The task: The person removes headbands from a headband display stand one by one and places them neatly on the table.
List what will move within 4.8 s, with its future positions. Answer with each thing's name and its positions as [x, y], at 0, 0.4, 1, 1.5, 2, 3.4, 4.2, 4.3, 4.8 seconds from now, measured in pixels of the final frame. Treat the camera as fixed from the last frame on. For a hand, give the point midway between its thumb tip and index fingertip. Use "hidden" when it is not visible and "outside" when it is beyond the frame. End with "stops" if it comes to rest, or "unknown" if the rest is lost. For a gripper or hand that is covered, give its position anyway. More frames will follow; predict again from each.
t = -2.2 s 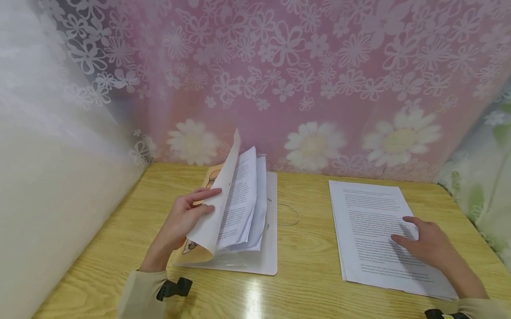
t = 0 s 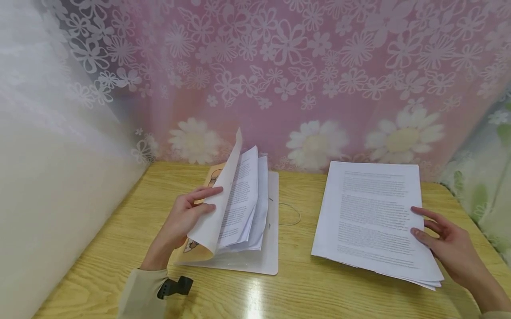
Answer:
stack of printed white papers: [374, 218] [360, 219] [335, 219] [321, 216] [315, 210] [326, 200] [301, 214] [298, 214] [294, 212]
right hand: [414, 218] [402, 218] [374, 216] [360, 213] [354, 208] [365, 200] [342, 208] [340, 208] [335, 203]

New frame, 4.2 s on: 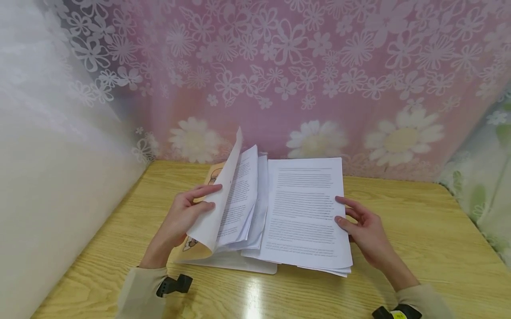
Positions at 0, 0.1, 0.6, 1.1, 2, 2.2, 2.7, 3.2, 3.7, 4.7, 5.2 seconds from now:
stack of printed white papers: [300, 213] [298, 213] [294, 211] [288, 208] [281, 208] stops
orange cartoon document folder: [231, 212] [231, 212] [233, 213] [234, 211] [234, 212] [234, 212] [235, 212] [235, 211] [236, 211] [241, 211] [242, 212]
left hand: [223, 194] [224, 195] [226, 196] [228, 196] [228, 195] [228, 195] [228, 195] [229, 195] [230, 195] [238, 194] [238, 194]
right hand: [341, 208] [340, 207] [335, 203] [329, 199] [321, 195] [318, 194] [312, 194] [306, 193] [301, 192] [293, 191] [288, 190]

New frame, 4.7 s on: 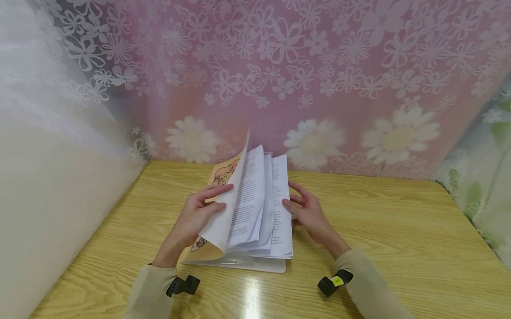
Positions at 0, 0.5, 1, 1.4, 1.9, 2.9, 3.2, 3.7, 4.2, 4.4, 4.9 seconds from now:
left hand: [235, 194] [236, 194] [235, 193] [235, 193] [240, 197] [272, 216] [278, 221] [271, 227] [263, 230] stops
right hand: [290, 190] [286, 190] [285, 193] [282, 195] [281, 198] [314, 200] [311, 208] [305, 210] [293, 205] [285, 205] [273, 208]

